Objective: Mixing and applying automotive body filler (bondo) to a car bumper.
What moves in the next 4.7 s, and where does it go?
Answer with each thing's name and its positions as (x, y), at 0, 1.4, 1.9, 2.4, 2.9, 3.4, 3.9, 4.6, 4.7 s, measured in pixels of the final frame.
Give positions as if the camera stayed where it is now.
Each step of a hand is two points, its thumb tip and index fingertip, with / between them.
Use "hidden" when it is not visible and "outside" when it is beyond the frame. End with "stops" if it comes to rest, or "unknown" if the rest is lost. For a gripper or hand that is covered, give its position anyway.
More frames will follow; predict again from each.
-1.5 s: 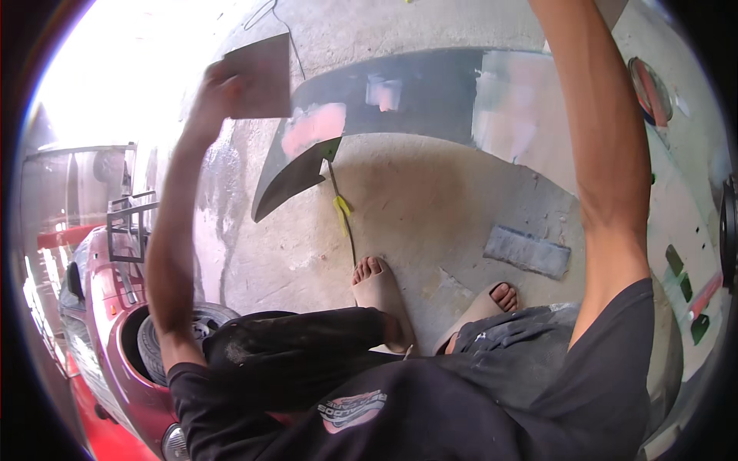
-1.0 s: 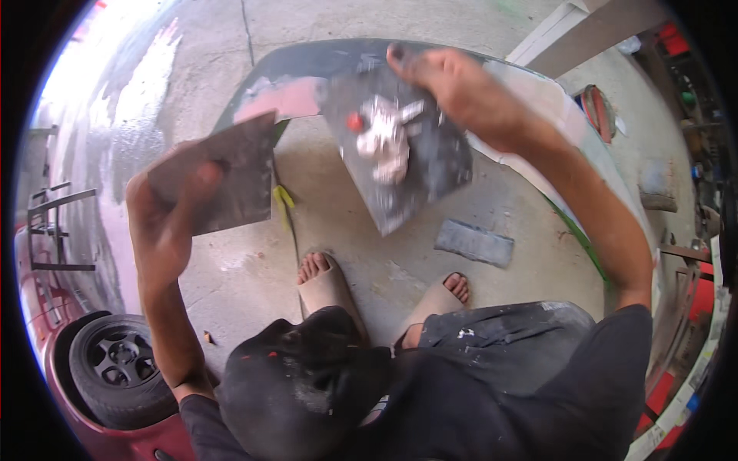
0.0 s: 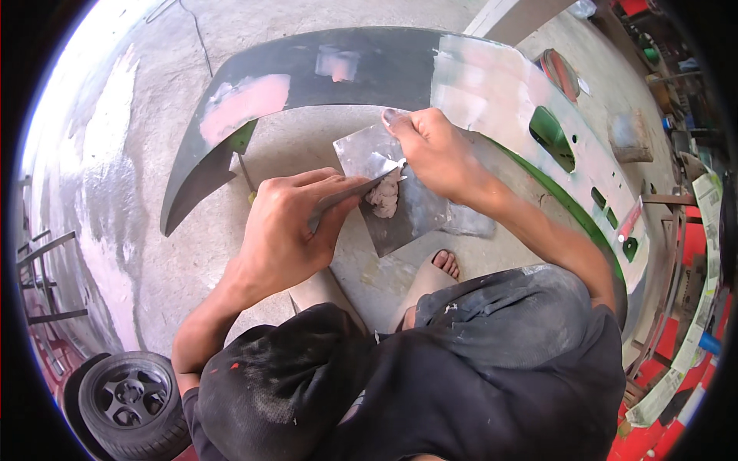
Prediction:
gray metal filler spreader: (352, 194) (314, 190) (243, 203) (282, 181) (285, 171) (301, 201) (292, 205) (282, 184) (284, 181)
dark stained metal mixing plate: (394, 188) (365, 162) (364, 158) (361, 158) (348, 165) (352, 176) (352, 171) (366, 156) (360, 157)
left hand: (348, 203)/(363, 181) (316, 205)/(318, 190) (231, 198)/(232, 184) (276, 218)/(309, 179) (273, 193)/(299, 167) (297, 203)/(316, 187) (300, 217)/(300, 173) (263, 209)/(291, 171) (282, 215)/(322, 182)
right hand: (388, 116)/(413, 156) (360, 98)/(365, 121) (371, 90)/(366, 115) (364, 96)/(357, 116) (348, 103)/(373, 143) (346, 124)/(360, 152) (357, 113)/(349, 125) (374, 97)/(363, 113) (369, 100)/(359, 114)

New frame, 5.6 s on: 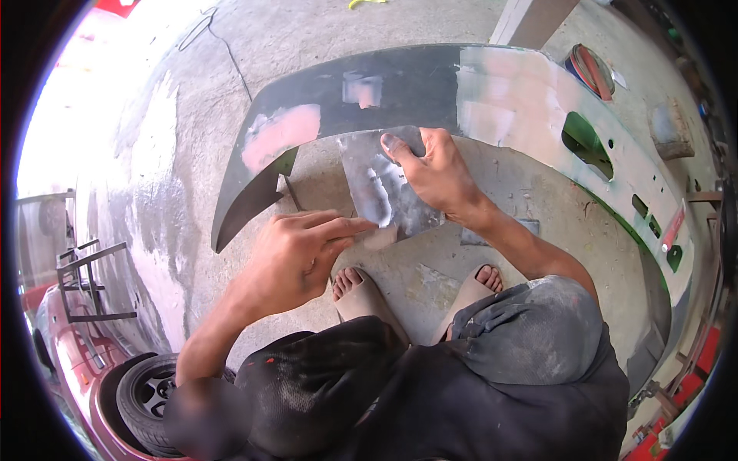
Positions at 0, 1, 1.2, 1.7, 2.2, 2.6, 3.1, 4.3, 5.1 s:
gray metal filler spreader: (349, 239) (306, 213) (331, 223) (334, 209) (309, 217) (331, 223) (325, 208) (322, 219) (348, 229)
dark stained metal mixing plate: (390, 184) (393, 176) (385, 181) (383, 191) (386, 185) (393, 176) (376, 203) (382, 191) (392, 224)
left hand: (338, 242)/(365, 222) (293, 230)/(314, 205) (333, 249)/(360, 219) (319, 232)/(355, 200) (312, 230)/(325, 197) (330, 241)/(345, 214) (306, 228)/(345, 197) (328, 248)/(344, 230) (317, 236)/(356, 219)
right hand: (383, 139)/(403, 164) (395, 120)/(386, 131) (385, 127)/(381, 133) (375, 142)/(404, 170) (384, 127)/(386, 144) (395, 120)/(384, 129) (366, 143)/(372, 164) (384, 126)/(374, 142) (369, 152)/(369, 192)

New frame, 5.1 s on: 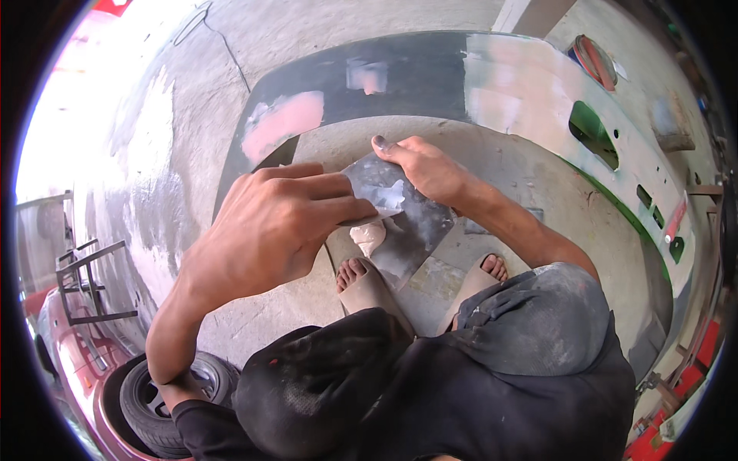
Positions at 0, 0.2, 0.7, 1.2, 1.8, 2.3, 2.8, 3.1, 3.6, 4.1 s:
gray metal filler spreader: (357, 218) (345, 222) (351, 264) (342, 227) (316, 223) (325, 203) (352, 231) (294, 224) (343, 230) (334, 228)
dark stained metal mixing plate: (399, 213) (390, 211) (387, 210) (378, 185) (383, 177) (382, 176) (387, 184) (383, 180) (391, 166) (387, 168)
left hand: (325, 225)/(365, 208) (328, 232)/(351, 221) (341, 250)/(343, 246) (352, 249)/(356, 233) (312, 242)/(334, 214) (317, 236)/(355, 205) (327, 247)/(360, 225) (296, 240)/(303, 207) (332, 238)/(344, 214) (321, 245)/(354, 213)
right hand: (375, 139)/(375, 180) (373, 150)/(376, 188) (375, 166)/(380, 198) (370, 123)/(365, 146) (380, 114)/(378, 137) (378, 126)/(386, 146) (377, 132)/(408, 164) (379, 119)/(389, 147) (394, 100)/(388, 126) (384, 108)/(396, 137)

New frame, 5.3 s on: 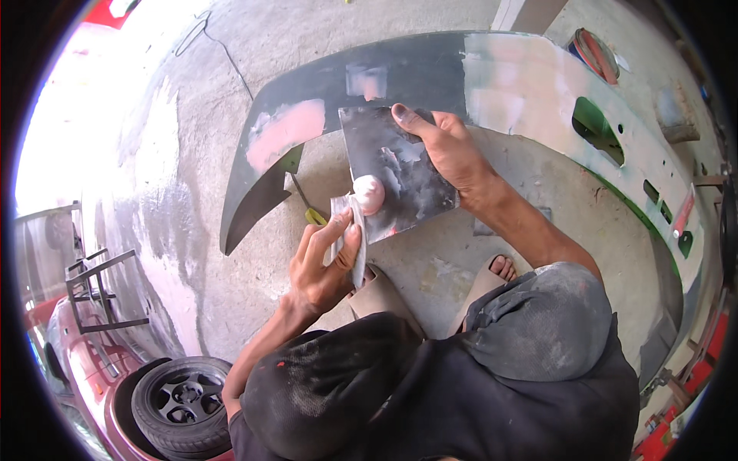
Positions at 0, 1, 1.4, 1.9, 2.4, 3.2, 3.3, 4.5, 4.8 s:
gray metal filler spreader: (348, 234) (339, 208) (321, 250) (364, 247) (361, 236) (332, 225) (340, 230) (367, 266) (336, 247)
dark stained metal mixing plate: (398, 172) (388, 183) (395, 174) (400, 162) (406, 171) (402, 178) (402, 175) (398, 185) (376, 189)
left hand: (355, 252)/(366, 232) (311, 227)/(343, 196) (315, 252)/(325, 233) (354, 249)/(361, 227) (343, 249)/(369, 223) (330, 246)/(343, 223) (327, 242)/(337, 216) (358, 263)/(360, 257) (333, 253)/(341, 229)
right hand: (393, 106)/(388, 129) (383, 121)/(392, 145) (388, 122)/(403, 147) (398, 91)/(393, 117) (398, 114)/(401, 134) (395, 120)/(394, 128) (398, 116)/(395, 126) (391, 143)/(389, 151) (368, 133)/(365, 149)

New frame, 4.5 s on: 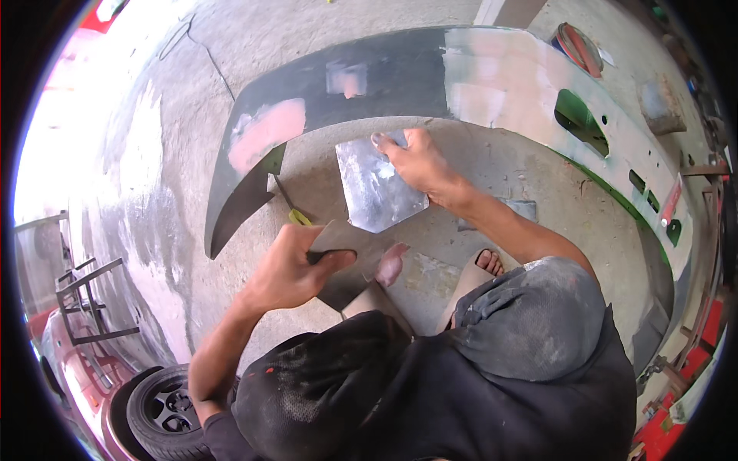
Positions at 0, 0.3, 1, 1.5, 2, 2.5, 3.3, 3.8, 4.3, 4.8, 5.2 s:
gray metal filler spreader: (352, 263) (319, 244) (294, 218) (336, 235) (343, 245) (330, 234) (337, 235) (311, 247) (317, 233) (321, 222) (334, 255)
dark stained metal mixing plate: (382, 181) (359, 185) (384, 170) (372, 184) (378, 183) (377, 178) (388, 188) (367, 199) (360, 187) (378, 194) (374, 198)
left hand: (343, 260)/(345, 254) (316, 251)/(323, 226) (282, 230)/(289, 199) (315, 257)/(348, 224) (331, 249)/(349, 231) (334, 250)/(344, 232) (333, 234)/(333, 229) (312, 260)/(312, 232) (298, 243)/(296, 224) (311, 225)/(314, 221) (321, 251)/(325, 254)
right hand: (373, 139)/(372, 147) (350, 129)/(347, 146) (382, 117)/(384, 139) (364, 122)/(371, 149) (365, 136)/(391, 166) (371, 107)/(365, 123) (377, 145)/(380, 163) (357, 149)/(356, 162) (354, 126)/(367, 153) (366, 149)/(376, 173) (361, 160)/(364, 179)

